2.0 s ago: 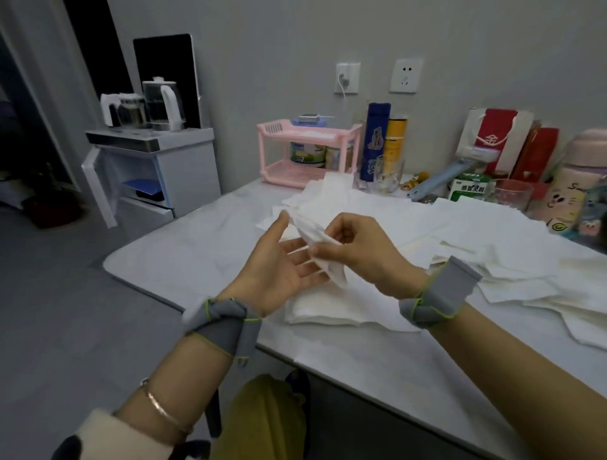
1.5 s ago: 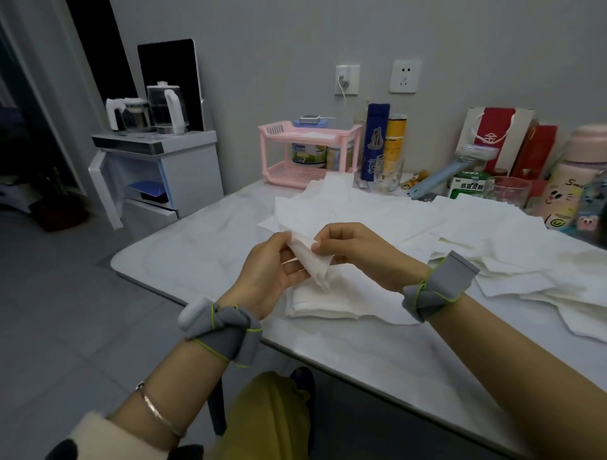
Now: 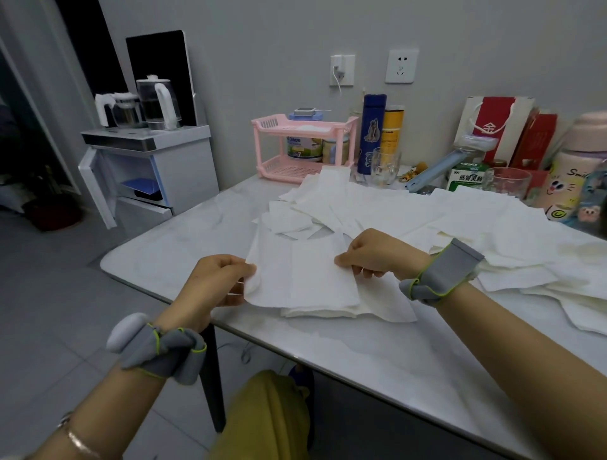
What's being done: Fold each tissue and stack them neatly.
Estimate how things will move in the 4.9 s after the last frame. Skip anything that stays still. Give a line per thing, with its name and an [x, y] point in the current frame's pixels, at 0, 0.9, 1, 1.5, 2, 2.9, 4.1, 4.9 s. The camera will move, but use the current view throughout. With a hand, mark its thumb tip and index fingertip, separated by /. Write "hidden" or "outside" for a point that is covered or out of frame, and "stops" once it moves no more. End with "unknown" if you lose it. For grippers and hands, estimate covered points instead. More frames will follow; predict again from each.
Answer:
white tissue: [381, 300] [381, 300] [374, 295] [371, 270] [321, 280] [324, 303] stops
white tissue: [299, 270] [286, 273] [284, 276] [248, 279] stops
white tissue: hidden hidden hidden hidden hidden [378, 220] [317, 244] [334, 262]
left hand: [253, 266]/[255, 271] [333, 293]/[332, 261] [332, 297]/[332, 264] [333, 294]/[331, 262] [297, 262]/[305, 243] [335, 286]/[333, 263] [329, 231]/[325, 240] [335, 222]/[309, 255]
right hand: [336, 260]/[353, 269] [360, 264]/[349, 247] [360, 265]/[359, 260] [349, 224]/[355, 224] [325, 241]/[320, 235] [392, 201]/[390, 200] [310, 211]/[316, 222] [320, 221]/[320, 228]

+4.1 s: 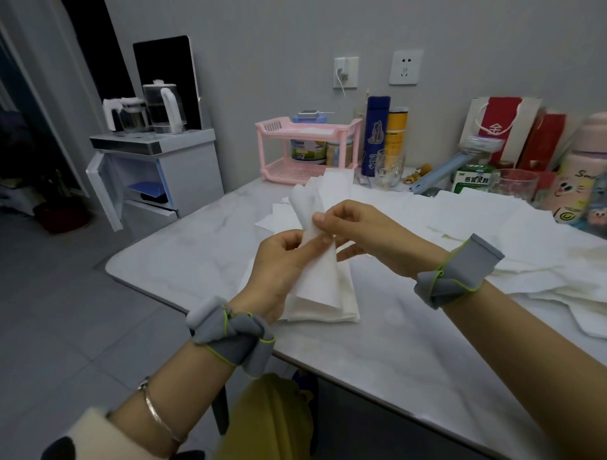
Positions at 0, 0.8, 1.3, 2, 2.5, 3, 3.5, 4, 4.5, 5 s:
white tissue: [249, 277] [249, 277] [249, 277] [264, 281] [273, 284] [272, 286] [319, 269] [327, 280] [305, 272] [305, 272]
white tissue: [318, 248] [334, 267] [322, 249] [343, 276] [380, 291] stops
left hand: [330, 234]/[327, 243] [336, 225]/[310, 259] [291, 227]/[285, 247] [304, 267]/[315, 270] [280, 287]/[274, 263] [251, 295]/[259, 270] [296, 257]/[306, 247] [296, 257]/[308, 258] [280, 237]/[282, 227] [269, 238]/[276, 235]
right hand: [311, 214]/[317, 225] [321, 225]/[322, 231] [340, 207]/[336, 206] [381, 246]/[376, 230] [385, 231]/[375, 217] [310, 293]/[299, 279] [354, 235]/[342, 235] [347, 259]/[336, 264] [380, 237]/[380, 223] [379, 241]/[384, 233]

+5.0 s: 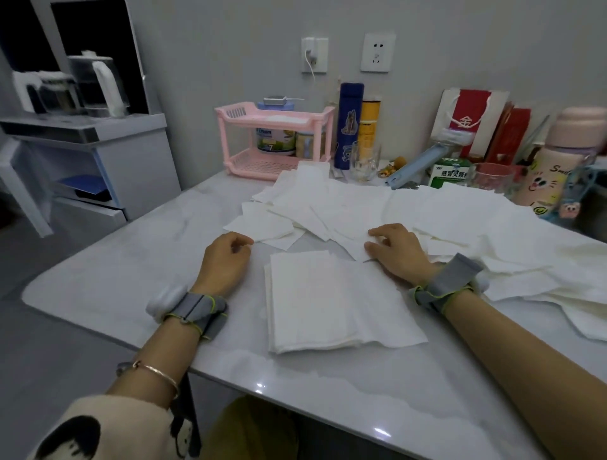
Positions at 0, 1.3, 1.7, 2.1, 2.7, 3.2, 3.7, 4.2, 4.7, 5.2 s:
white tissue: [365, 228] [374, 232] [346, 190] [318, 212] [296, 271] [301, 274] [284, 265] [270, 258] [286, 301] [302, 303]
left hand: [243, 244]/[250, 240] [237, 228]/[245, 224] [302, 232]/[310, 239] [299, 210]/[301, 202] [275, 270]/[276, 266] [258, 261]/[263, 261] [240, 252]/[243, 248] [218, 269]/[217, 255] [234, 301]/[245, 301] [335, 322]/[331, 266]
right hand: [366, 242]/[369, 232] [391, 226]/[388, 216] [357, 185]/[340, 182] [351, 196]/[339, 183] [325, 254]/[323, 238] [336, 256]/[336, 262] [325, 256]/[324, 229] [335, 236]/[328, 237] [339, 274]/[335, 280] [356, 267]/[337, 242]

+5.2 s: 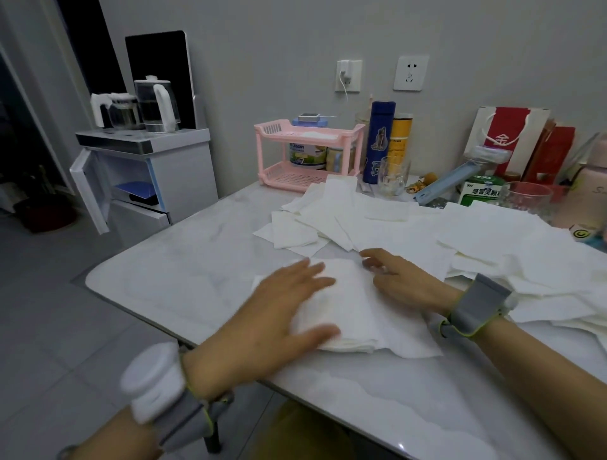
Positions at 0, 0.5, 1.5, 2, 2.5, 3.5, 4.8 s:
white tissue: [403, 327] [402, 314] [333, 310] [346, 293] [346, 293] [346, 293] hidden
white tissue: [318, 302] [318, 302] [318, 302] [318, 302] [318, 302] [318, 302] [280, 298]
white tissue: hidden hidden hidden [384, 239] [381, 237] [352, 241] [407, 306]
left hand: [346, 325]/[347, 274] [349, 358]/[356, 300] [359, 357]/[315, 264] [350, 346]/[351, 300] [354, 321]/[350, 276] [333, 256]/[338, 239] [283, 278]/[248, 276]
right hand: [374, 278]/[357, 253] [374, 279]/[381, 272] [329, 276]/[329, 281] [386, 272]/[385, 246] [402, 222]/[400, 222] [386, 211]/[390, 200] [391, 243]/[392, 214]

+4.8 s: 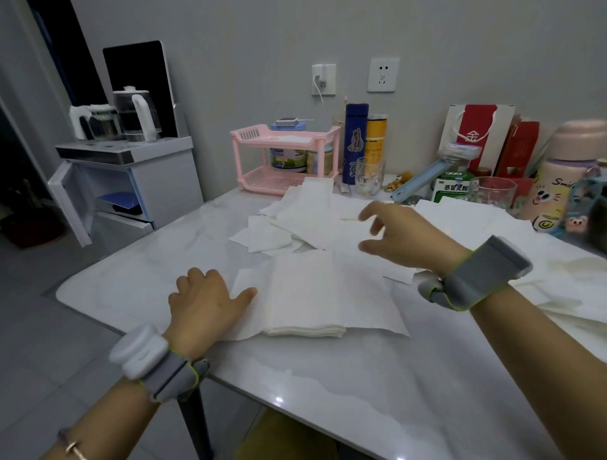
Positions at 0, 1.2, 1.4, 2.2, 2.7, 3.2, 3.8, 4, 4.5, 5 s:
white tissue: [249, 302] [303, 285] [308, 293] [308, 293] [308, 293] [308, 293] [308, 293] [308, 293] hidden hidden
white tissue: hidden hidden hidden [355, 209] [314, 188] [280, 224] [278, 221] [282, 211] [276, 281] [278, 291]
left hand: [252, 282]/[219, 281] [272, 230]/[289, 250] [265, 241]/[271, 240] [279, 224]/[287, 221] [284, 207]/[285, 207] [266, 207]/[282, 216] [247, 190]/[264, 204] [239, 194]/[248, 204] [239, 243]/[230, 261] [230, 256]/[224, 279]
right hand: [353, 242]/[356, 214] [328, 270]/[317, 257] [376, 235]/[368, 230] [358, 227]/[358, 217] [325, 168]/[332, 153] [262, 220]/[279, 218] [294, 201]/[288, 195] [315, 187]/[314, 189] [324, 279]/[331, 262] [348, 276]/[367, 263]

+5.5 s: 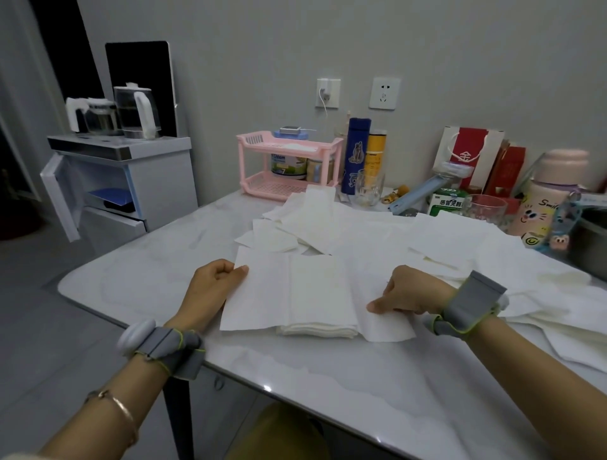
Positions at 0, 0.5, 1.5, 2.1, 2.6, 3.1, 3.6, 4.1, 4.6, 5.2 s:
white tissue: [379, 304] [380, 302] [333, 277] [321, 292] [321, 292] [321, 292] [321, 292] [321, 292] [321, 292] hidden
white tissue: [288, 290] [288, 292] [268, 291] [262, 294] stops
white tissue: hidden hidden hidden [380, 248] [380, 248] [383, 250] [395, 255] [401, 273] [331, 228] [331, 290]
right hand: [367, 307]/[394, 300] [365, 301]/[386, 289] [355, 216]/[339, 239] [372, 279]/[385, 254] [392, 265]/[394, 269] [388, 269]/[393, 270] [411, 204]/[401, 207] [389, 238]/[389, 232] [359, 222]/[341, 211] [361, 280]/[364, 296]

